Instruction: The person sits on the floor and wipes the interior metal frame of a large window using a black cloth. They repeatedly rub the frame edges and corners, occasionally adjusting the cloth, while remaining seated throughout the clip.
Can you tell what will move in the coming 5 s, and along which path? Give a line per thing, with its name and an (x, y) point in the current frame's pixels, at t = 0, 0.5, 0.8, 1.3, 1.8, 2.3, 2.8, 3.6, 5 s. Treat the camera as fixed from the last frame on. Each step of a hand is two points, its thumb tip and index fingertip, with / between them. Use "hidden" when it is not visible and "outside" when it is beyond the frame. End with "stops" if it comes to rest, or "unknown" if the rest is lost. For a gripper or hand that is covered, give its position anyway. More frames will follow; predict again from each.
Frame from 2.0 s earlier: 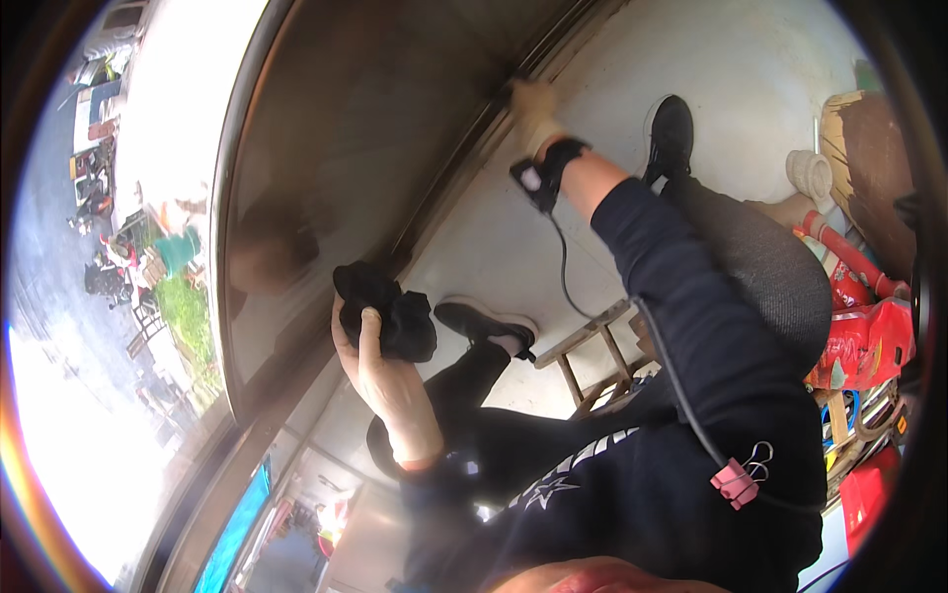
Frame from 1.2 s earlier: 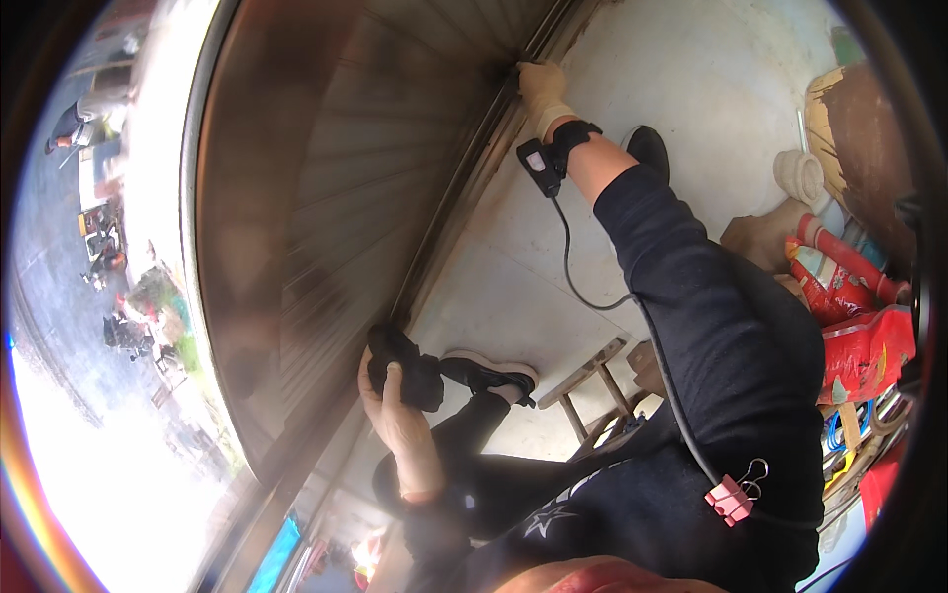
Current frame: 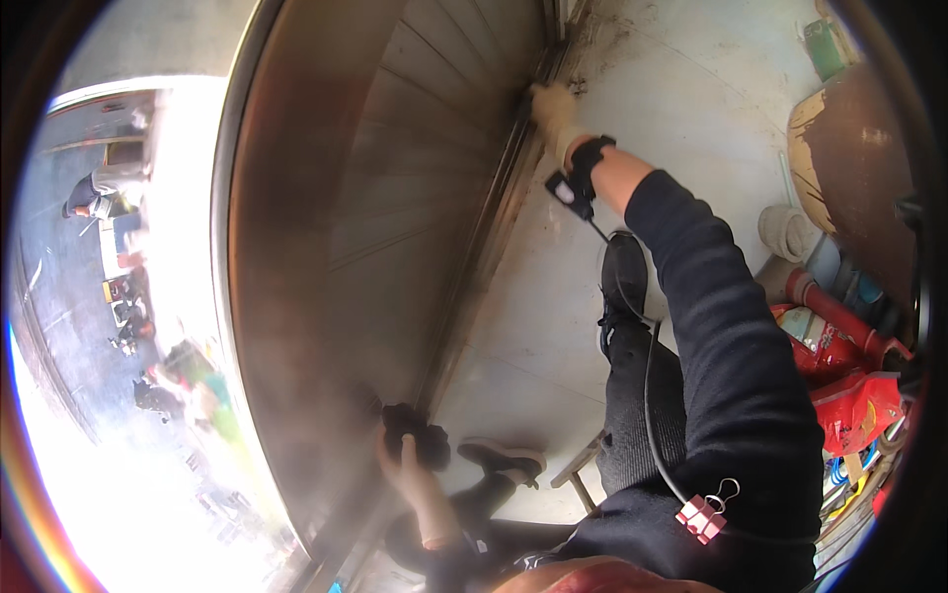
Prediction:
black cloth: (416, 437) (424, 431) (443, 426) (473, 422) (492, 411) (499, 405) (504, 412) (518, 406) (463, 461)
steel wool scrubber: hidden hidden hidden (544, 64) (552, 49) (560, 33) (554, 49) (549, 36) outside
left hand: (407, 436)/(384, 422) (415, 431)/(393, 418) (432, 424)/(417, 411) (469, 421)/(453, 400) (491, 412)/(477, 389) (493, 402)/(486, 386) (494, 410)/(486, 393) (509, 404)/(500, 389) (450, 460)/(432, 436)
right hand: (534, 94)/(534, 93) (547, 64)/(543, 68) (544, 64)/(544, 74) (543, 67)/(545, 68) (525, 114)/(532, 110) (563, 35)/(564, 25) (550, 47)/(554, 46) (557, 45)/(554, 35) outside

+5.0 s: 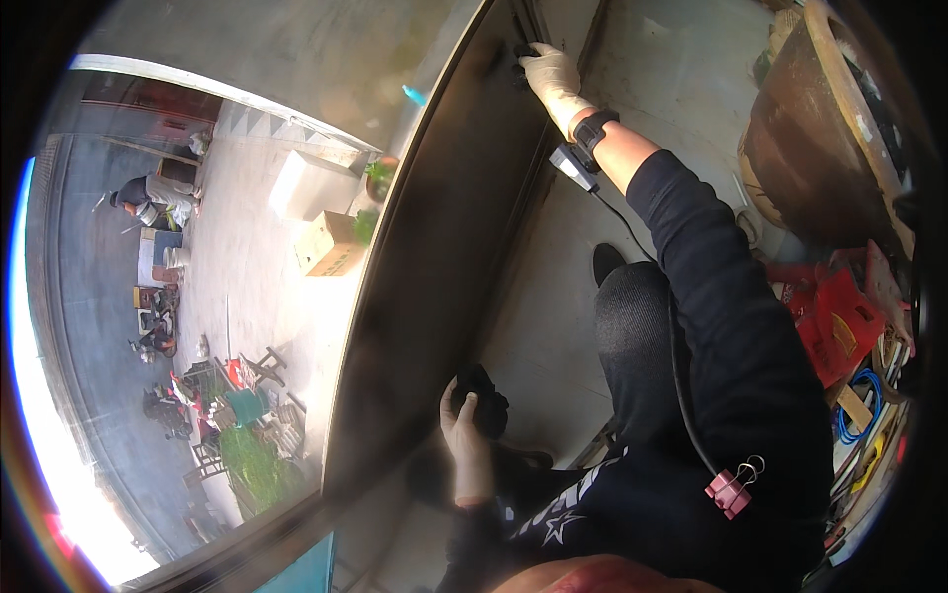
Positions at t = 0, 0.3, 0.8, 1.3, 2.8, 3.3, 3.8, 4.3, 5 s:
black cloth: (481, 402) (477, 411) (467, 426) (511, 309) (446, 186) (463, 173) (503, 133) (510, 87) (495, 65)
steel wool scrubber: (524, 61) (515, 105) (525, 350) (510, 371) stops
left hand: (470, 397)/(457, 379) (467, 404)/(455, 382) (456, 427)/(440, 404) (444, 400)/(467, 361) (487, 399)/(495, 382) (497, 394)/(503, 378) (498, 392)/(502, 376) (512, 392)/(515, 377) (521, 395)/(523, 381)
right hand: (515, 56)/(527, 49) (507, 93)/(508, 99) (519, 360)/(521, 347) (499, 294)/(486, 277) (443, 210)/(438, 168) (468, 186)/(477, 152) (506, 137)/(509, 114) (518, 92)/(518, 82) (480, 91)/(485, 54)

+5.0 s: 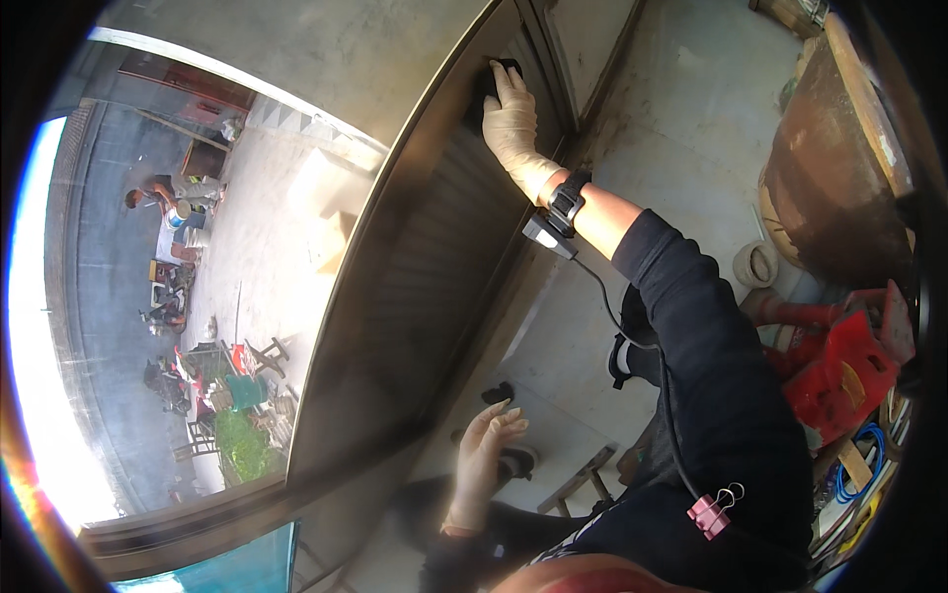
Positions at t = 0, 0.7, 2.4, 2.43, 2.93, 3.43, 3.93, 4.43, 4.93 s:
black cloth: (505, 76) (531, 75) (540, 123) (539, 107) (528, 145) (487, 162) (455, 191) (431, 322) (425, 340)
left hand: (497, 420)/(504, 406) (496, 414)/(503, 403) (490, 415)/(498, 405) (490, 414)/(498, 405) (497, 408)/(503, 400) (490, 419)/(500, 402) (463, 434)/(472, 414) (400, 454)/(406, 434) (388, 462)/(395, 441)
right hand: (488, 102)/(495, 64) (535, 73)/(533, 60) (548, 125)/(542, 103) (546, 115)/(540, 93) (529, 151)/(538, 127) (472, 182)/(476, 144) (450, 206)/(459, 166) (423, 315)/(422, 285) (413, 336)/(418, 310)

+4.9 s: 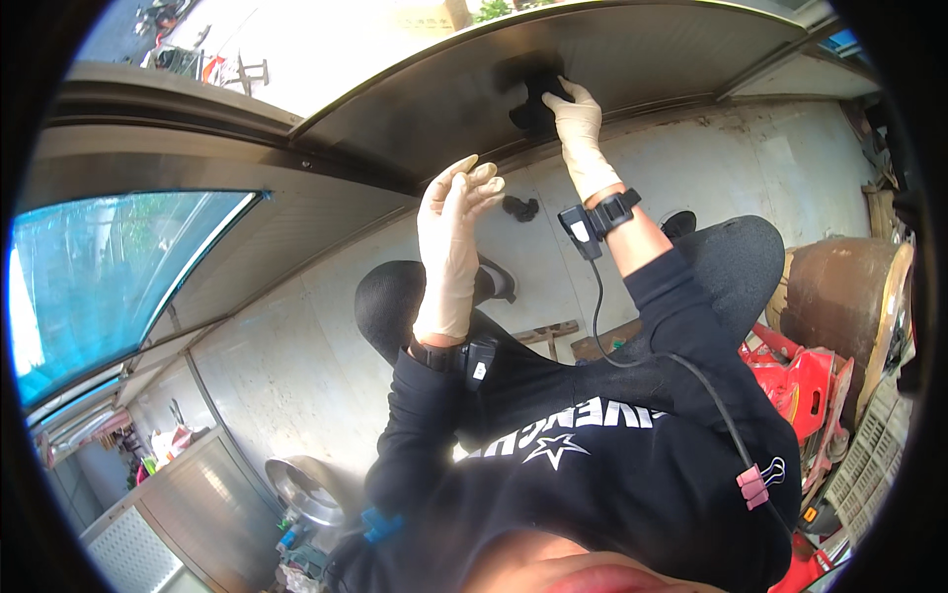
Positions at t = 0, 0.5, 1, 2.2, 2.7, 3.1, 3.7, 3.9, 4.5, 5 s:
black cloth: (539, 104) (472, 118) (389, 176) (371, 178) (369, 167) (363, 177) (431, 191) (337, 161) (337, 145) (499, 137)
left hand: (461, 175)/(471, 161) (400, 188)/(401, 171) (344, 220)/(337, 205) (350, 218)/(342, 202) (350, 215)/(344, 197) (360, 207)/(356, 193) (349, 216)/(343, 200) (351, 214)/(346, 197) (361, 208)/(359, 188) (378, 201)/(381, 183)
right hand: (539, 91)/(555, 78) (477, 125)/(481, 101) (393, 177)/(378, 159) (373, 170)/(356, 169) (372, 147)/(359, 140) (354, 159)/(341, 164) (429, 167)/(409, 161) (342, 157)/(319, 150) (360, 126)/(328, 124) (503, 131)/(481, 111)

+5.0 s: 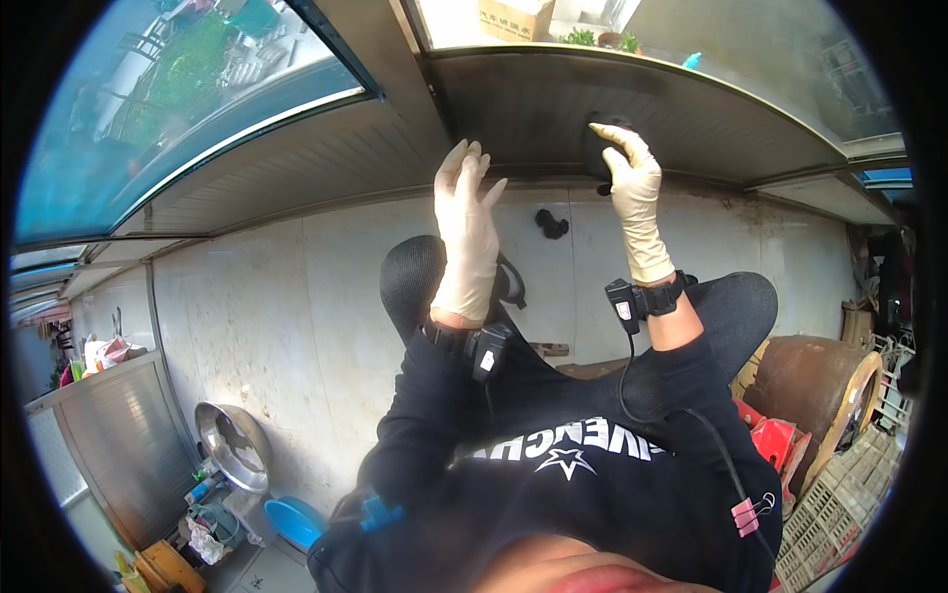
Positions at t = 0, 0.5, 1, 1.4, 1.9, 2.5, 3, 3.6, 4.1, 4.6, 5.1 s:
black cloth: (600, 151) (526, 199) (535, 188) (518, 187) (472, 188) (470, 189) (471, 191) (472, 193) (474, 194) (480, 197) (492, 198)
steel wool scrubber: (552, 224) (552, 224) (539, 233) (575, 164) (444, 72) hidden hidden hidden hidden hidden (545, 65)
left hand: (474, 159)/(468, 146) (526, 174)/(501, 154) (532, 171)/(508, 150) (514, 168)/(489, 148) (453, 168)/(430, 154) (455, 174)/(433, 159) (455, 174)/(433, 159) (458, 177)/(437, 160) (459, 174)/(438, 158) (466, 176)/(443, 157) (484, 176)/(462, 156)
right hand: (604, 148)/(595, 123) (581, 179)/(551, 185) (549, 236)/(551, 231) (581, 161)/(572, 138) (449, 76)/(437, 56) (451, 66)/(438, 46) (457, 60)/(443, 49) (479, 58)/(468, 49) (465, 64)/(446, 58) (520, 60)/(505, 50) (557, 58)/(544, 46)

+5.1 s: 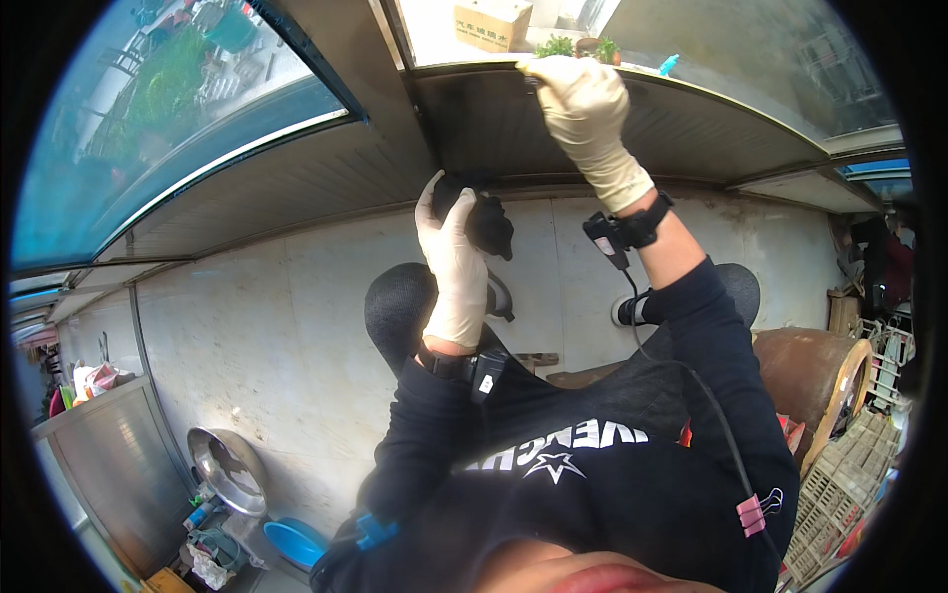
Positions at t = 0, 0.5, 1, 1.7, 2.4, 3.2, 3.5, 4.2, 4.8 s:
black cloth: (480, 216) (473, 218) (465, 227) (493, 224) (499, 223) (542, 206) (545, 207) stops
steel wool scrubber: (532, 80) (559, 80) (582, 86) hidden hidden (771, 135) (809, 157) (781, 144) (784, 142)
left hand: (471, 195)/(447, 174) (466, 201)/(442, 182) (454, 199)/(438, 178) (482, 195)/(468, 172) (494, 196)/(476, 172) (547, 194)/(531, 170) (550, 195)/(535, 171) (551, 199)/(535, 175) (558, 206)/(542, 182)
right hand: (543, 72)/(531, 61) (552, 73)/(541, 64) (579, 75)/(574, 65) (513, 60)/(510, 55) (713, 97)/(706, 93) (772, 136)/(775, 130) (809, 152)/(812, 148) (793, 135)/(798, 137) (799, 136)/(801, 139)

